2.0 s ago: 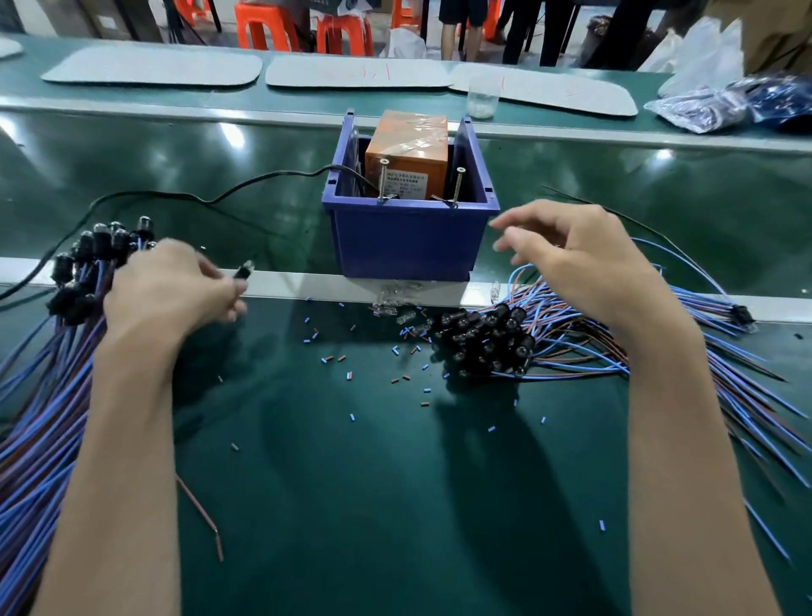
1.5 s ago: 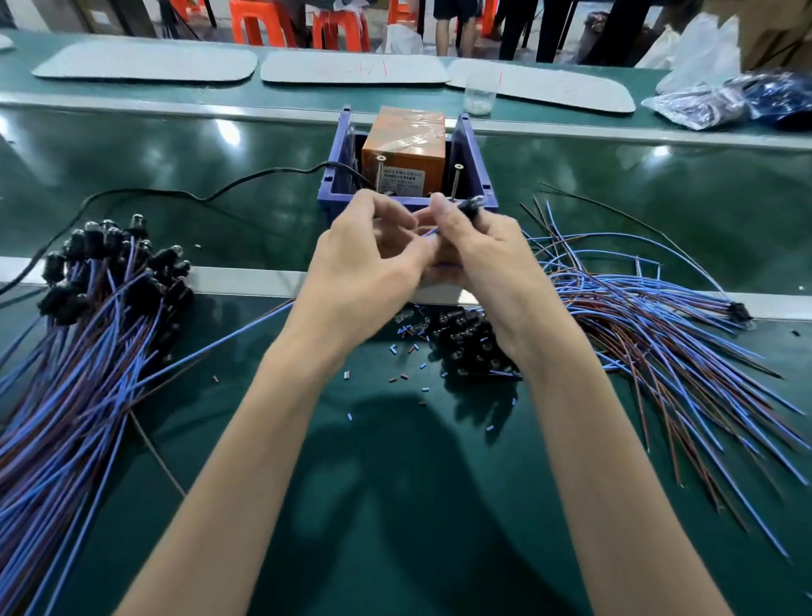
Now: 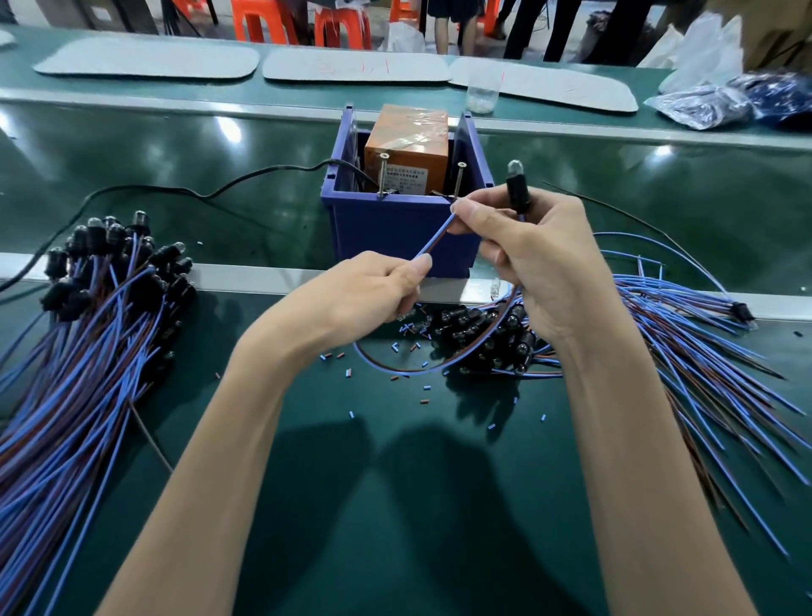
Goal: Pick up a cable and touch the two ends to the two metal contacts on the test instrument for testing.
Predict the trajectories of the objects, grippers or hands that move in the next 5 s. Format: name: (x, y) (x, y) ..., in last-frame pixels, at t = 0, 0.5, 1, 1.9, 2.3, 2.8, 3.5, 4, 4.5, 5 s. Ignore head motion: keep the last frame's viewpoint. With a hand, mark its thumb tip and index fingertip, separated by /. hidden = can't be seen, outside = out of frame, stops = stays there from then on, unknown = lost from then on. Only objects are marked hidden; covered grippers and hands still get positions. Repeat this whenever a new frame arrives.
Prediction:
blue and brown cable with bulb: (425, 370) (424, 368) (404, 362) (416, 368) (433, 346) (439, 354) (447, 341) (451, 314) (455, 318) (457, 322)
left hand: (432, 253)/(402, 310) (422, 233)/(406, 277) (398, 227)/(376, 270) (390, 205)/(388, 246) (378, 205)/(411, 217) (392, 195)/(394, 205) (347, 186)/(350, 197) (329, 221)/(343, 193) (348, 221)/(358, 209) (354, 226)/(358, 204)
right hand: (456, 205)/(462, 209) (451, 217)/(459, 223) (473, 201)/(479, 208) (434, 229)/(438, 231) (510, 144)/(472, 174) (443, 196)/(430, 226) (472, 189)/(478, 197) (518, 192)/(511, 178) (496, 208)/(492, 188) (491, 222)/(480, 197)

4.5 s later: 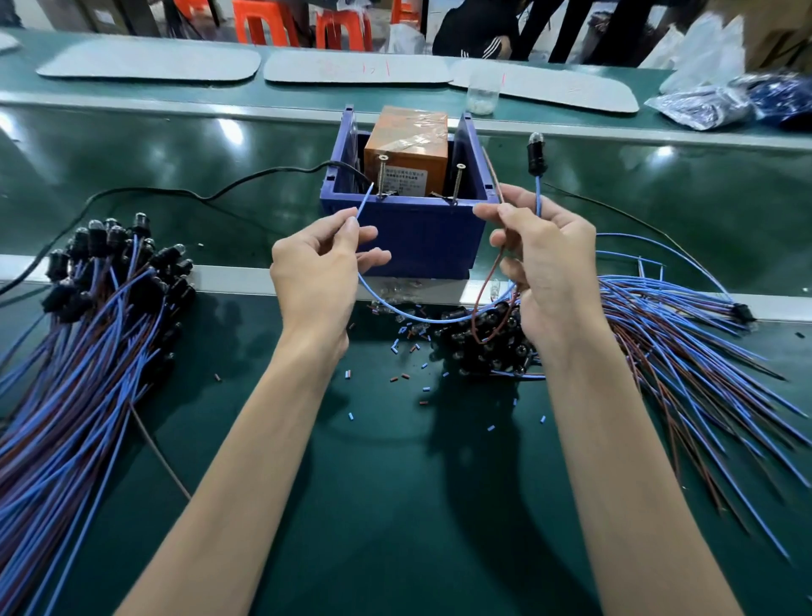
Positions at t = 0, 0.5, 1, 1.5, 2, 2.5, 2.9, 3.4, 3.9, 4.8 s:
blue and brown cable with bulb: (454, 320) (457, 324) (455, 327) (456, 325) (455, 325) (452, 325) (447, 339) (447, 352) (423, 251) (612, 316)
left hand: (347, 223)/(357, 211) (353, 228)/(358, 205) (352, 238)/(367, 209) (341, 241)/(368, 214) (343, 239)/(367, 212) (346, 238)/(370, 209) (359, 241)/(380, 215) (354, 214)/(388, 228) (282, 212)/(274, 237) (218, 330)/(187, 337)
right hand: (495, 209)/(491, 190) (490, 223)/(480, 199) (489, 213)/(479, 208) (501, 224)/(486, 217) (499, 223)/(483, 220) (492, 220)/(475, 217) (479, 228)/(460, 223) (483, 188)/(448, 216) (571, 170)/(539, 176) (556, 301)/(511, 283)

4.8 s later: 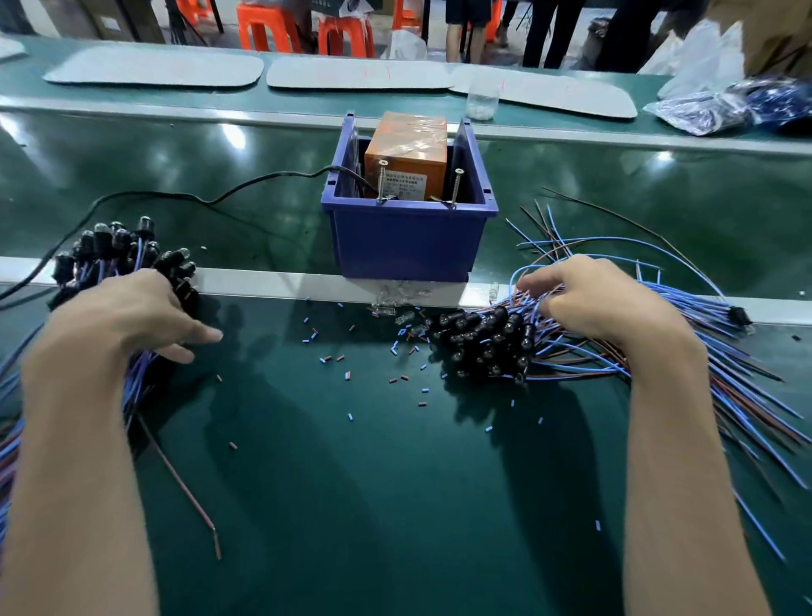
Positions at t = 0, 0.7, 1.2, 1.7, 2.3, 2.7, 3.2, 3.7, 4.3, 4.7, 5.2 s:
blue and brown cable with bulb: hidden (178, 371) (307, 334) (362, 236) (453, 338) (466, 356) (456, 353) (452, 345) (442, 347) (432, 352) (427, 342)
left hand: (222, 330)/(191, 337) (244, 290)/(241, 289) (406, 176)/(406, 187) (266, 216)/(325, 211) (395, 200)/(392, 258) (441, 245)/(417, 292) (442, 231)/(432, 268) (425, 207)/(428, 250) (422, 224)/(398, 275) (427, 237)/(396, 287) (421, 248)/(387, 291)
right hand: (554, 303)/(510, 285) (501, 256)/(487, 248) (412, 230)/(400, 223) (550, 126)/(512, 152) (542, 141)/(529, 140) (497, 172)/(475, 192) (456, 210)/(462, 216) (448, 217)/(456, 227) (450, 208)/(441, 251) (441, 217)/(447, 224) (446, 230)/(462, 240)

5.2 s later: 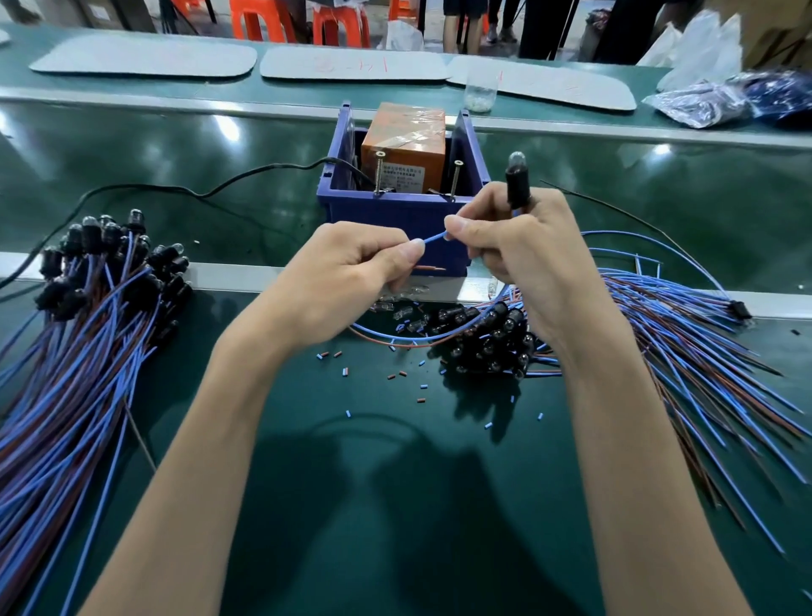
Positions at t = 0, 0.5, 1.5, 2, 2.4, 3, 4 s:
blue and brown cable with bulb: (425, 340) (406, 330) (422, 356) (450, 330) (453, 335) (453, 325) (452, 325)
left hand: (418, 243)/(384, 288) (404, 229)/(350, 284) (358, 164)/(402, 175) (341, 233)/(341, 183) (348, 222)/(361, 209) (330, 228)/(359, 217) (330, 228)/(361, 216)
right hand: (444, 224)/(461, 235) (460, 205)/(464, 219) (388, 219)/(390, 218) (508, 186)/(512, 180) (499, 217)/(488, 197) (491, 219)/(478, 208) (489, 219)/(483, 210)

